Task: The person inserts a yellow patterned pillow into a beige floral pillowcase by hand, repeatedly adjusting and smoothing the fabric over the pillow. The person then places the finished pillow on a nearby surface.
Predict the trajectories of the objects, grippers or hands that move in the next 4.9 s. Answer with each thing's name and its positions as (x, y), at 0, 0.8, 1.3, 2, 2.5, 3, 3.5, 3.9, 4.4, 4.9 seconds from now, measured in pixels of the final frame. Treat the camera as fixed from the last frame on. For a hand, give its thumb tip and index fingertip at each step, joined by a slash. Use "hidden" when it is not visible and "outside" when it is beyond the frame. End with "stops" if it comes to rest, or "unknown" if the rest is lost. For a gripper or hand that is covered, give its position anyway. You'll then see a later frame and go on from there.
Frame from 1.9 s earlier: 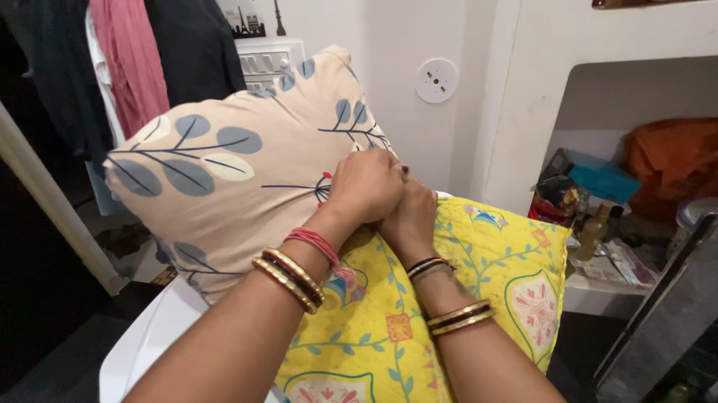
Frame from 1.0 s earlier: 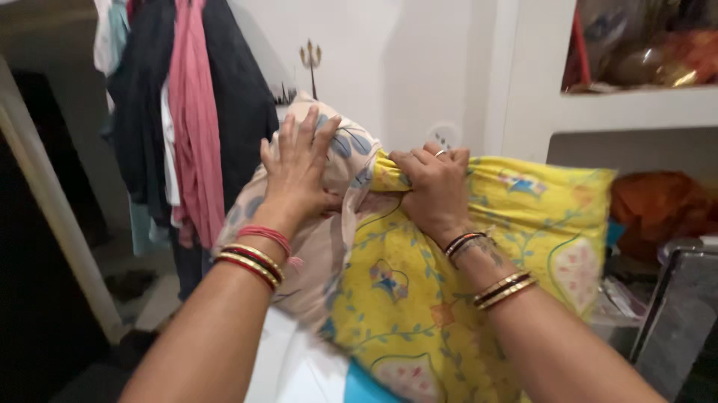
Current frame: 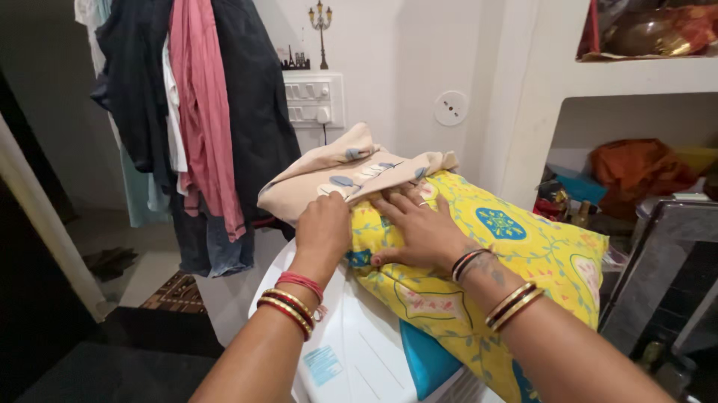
yellow patterned pillow: (488, 263) (467, 268) (468, 271) (464, 259) (458, 275) (472, 266) (465, 280) (490, 270) (515, 268) (490, 278)
beige floral pillowcase: (348, 179) (360, 181) (343, 186) (343, 182) (349, 192) (353, 193) (371, 192) (378, 173) (363, 189) (358, 194)
left hand: (345, 212)/(335, 209) (357, 178)/(349, 176) (444, 200)/(427, 192) (365, 156)/(330, 131) (422, 180)/(403, 166) (439, 156)/(431, 169) (475, 202)/(459, 189) (405, 202)/(390, 200) (427, 220)/(415, 234) (349, 252)/(334, 241)
right hand: (375, 261)/(374, 198) (411, 191)/(409, 185) (435, 185)/(462, 158) (452, 184)/(447, 180) (455, 192)/(458, 202) (457, 190)/(459, 181) (462, 185)/(469, 190) (450, 199)/(449, 171) (426, 240)/(421, 211) (399, 296)/(398, 218)

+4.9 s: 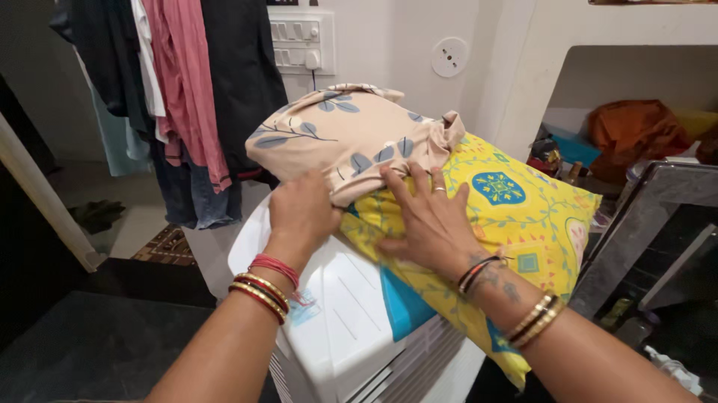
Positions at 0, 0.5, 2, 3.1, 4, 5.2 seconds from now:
yellow patterned pillow: (477, 229) (478, 205) (452, 229) (579, 87) (474, 175) (421, 212)
beige floral pillowcase: (342, 140) (330, 136) (347, 146) (373, 71) (328, 125) (324, 111)
left hand: (333, 203)/(318, 191) (366, 205)/(355, 213) (377, 148)/(358, 119) (335, 76)/(322, 66) (344, 169)/(331, 150) (294, 144)/(293, 147)
right hand: (383, 247)/(384, 166) (375, 142)/(374, 144) (430, 104)/(426, 105) (469, 36)/(475, 28) (396, 208)/(385, 149) (334, 141)/(315, 115)

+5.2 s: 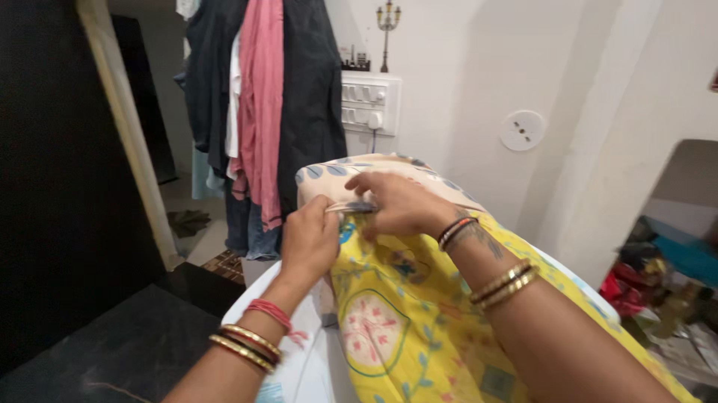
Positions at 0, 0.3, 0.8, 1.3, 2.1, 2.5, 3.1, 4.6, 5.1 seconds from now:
yellow patterned pillow: (449, 313) (460, 297) (455, 291) (464, 297) (461, 301) (473, 293) (476, 303) (464, 288) (464, 287)
beige floral pillowcase: (365, 185) (386, 182) (418, 180) (440, 175) (434, 174) (431, 176) (425, 186) (453, 190) (450, 180)
left hand: (331, 211)/(331, 213) (364, 212)/(353, 202) (392, 188)/(387, 186) (389, 189)/(378, 184) (390, 189)/(380, 184) (378, 182)/(374, 167) (407, 212)/(396, 207) (384, 149)/(404, 155) (409, 152)/(392, 142)
right hand: (366, 217)/(353, 189) (393, 188)/(381, 179) (415, 191)/(403, 167) (421, 208)/(421, 203) (414, 191)/(408, 184) (400, 190)/(405, 170) (411, 184)/(408, 171) (426, 189)/(424, 184) (421, 180)/(426, 181)

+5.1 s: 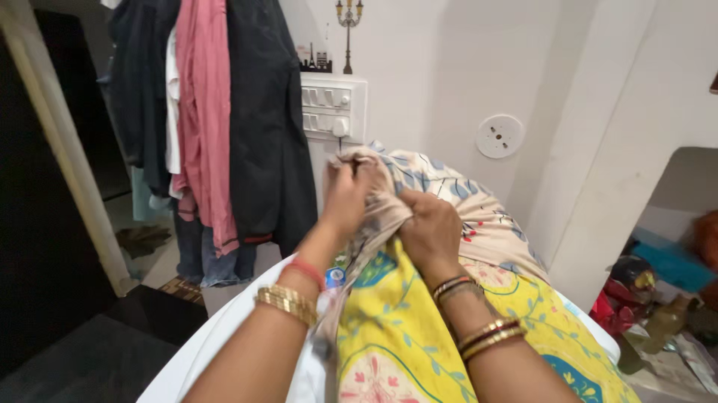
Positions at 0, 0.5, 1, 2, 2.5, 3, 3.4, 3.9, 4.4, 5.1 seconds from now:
yellow patterned pillow: (449, 330) (455, 354) (462, 355) (457, 357) (448, 366) (463, 365) (457, 370) (458, 357) (445, 358) (428, 361)
beige floral pillowcase: (426, 201) (439, 212) (414, 218) (398, 220) (406, 213) (416, 216) (432, 212) (428, 212) (418, 207) (423, 223)
left hand: (377, 170)/(357, 158) (371, 225)/(375, 208) (377, 223)/(367, 214) (380, 243)/(363, 239) (364, 241)/(354, 224) (485, 223)/(487, 222) (502, 237)/(514, 215) (494, 228)/(501, 214) (496, 242)/(508, 214) (510, 268)/(506, 264)
right hand: (392, 204)/(399, 205) (402, 202)/(402, 197) (384, 192)/(381, 175) (382, 206)/(383, 198) (465, 250)/(482, 237) (523, 238)/(537, 229) (525, 246)/(513, 238) (512, 209)/(525, 190) (508, 236)/(506, 241) (520, 240)/(532, 231)

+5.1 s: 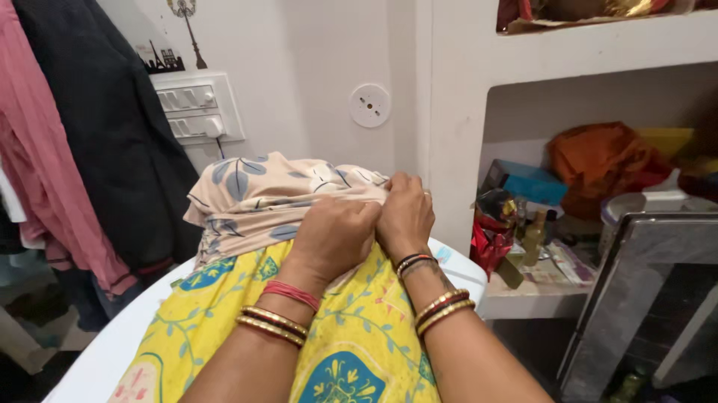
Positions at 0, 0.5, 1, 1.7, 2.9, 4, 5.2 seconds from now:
yellow patterned pillow: (314, 330) (308, 316) (310, 304) (309, 300) (311, 318) (297, 324) (306, 321)
beige floral pillowcase: (286, 201) (286, 189) (290, 190) (291, 189) (292, 210) (275, 201) (270, 203)
left hand: (371, 225)/(368, 221) (348, 208)/(353, 212) (334, 194)/(321, 206) (331, 210)/(327, 215) (353, 203)/(343, 202) (336, 210)/(328, 194) (323, 188)/(326, 179)
right hand: (382, 196)/(393, 186) (387, 192)/(395, 180) (396, 219)/(391, 190) (385, 171)/(391, 175) (385, 202)/(393, 204) (361, 227)/(357, 198) (370, 215)/(360, 202)

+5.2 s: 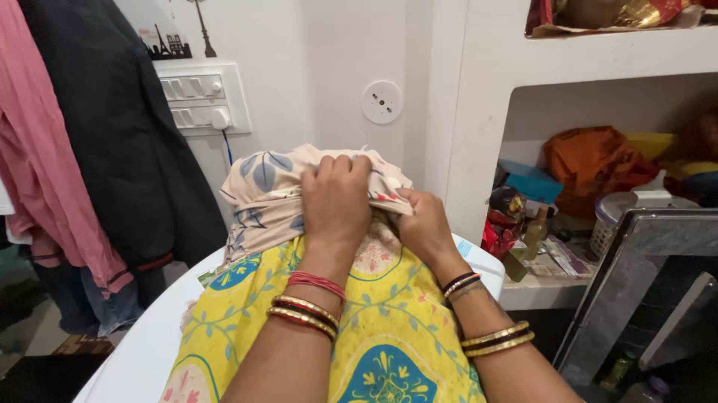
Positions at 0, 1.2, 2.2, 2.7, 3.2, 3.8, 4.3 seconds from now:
yellow patterned pillow: (342, 313) (330, 322) (290, 331) (285, 334) (280, 332) (286, 338) (285, 331)
beige floral pillowcase: (303, 196) (317, 197) (312, 195) (311, 203) (313, 204) (325, 204) (314, 203)
left hand: (360, 181)/(364, 172) (391, 210)/(391, 181) (366, 184)/(371, 153) (349, 202)/(358, 178) (369, 209)/(364, 172) (356, 198)/(361, 161) (355, 201)/(360, 178)
right hand: (401, 208)/(390, 195) (430, 206)/(429, 198) (393, 234)/(401, 227) (395, 208)/(408, 200) (406, 215)/(404, 217) (419, 256)/(410, 254) (402, 223)/(404, 209)

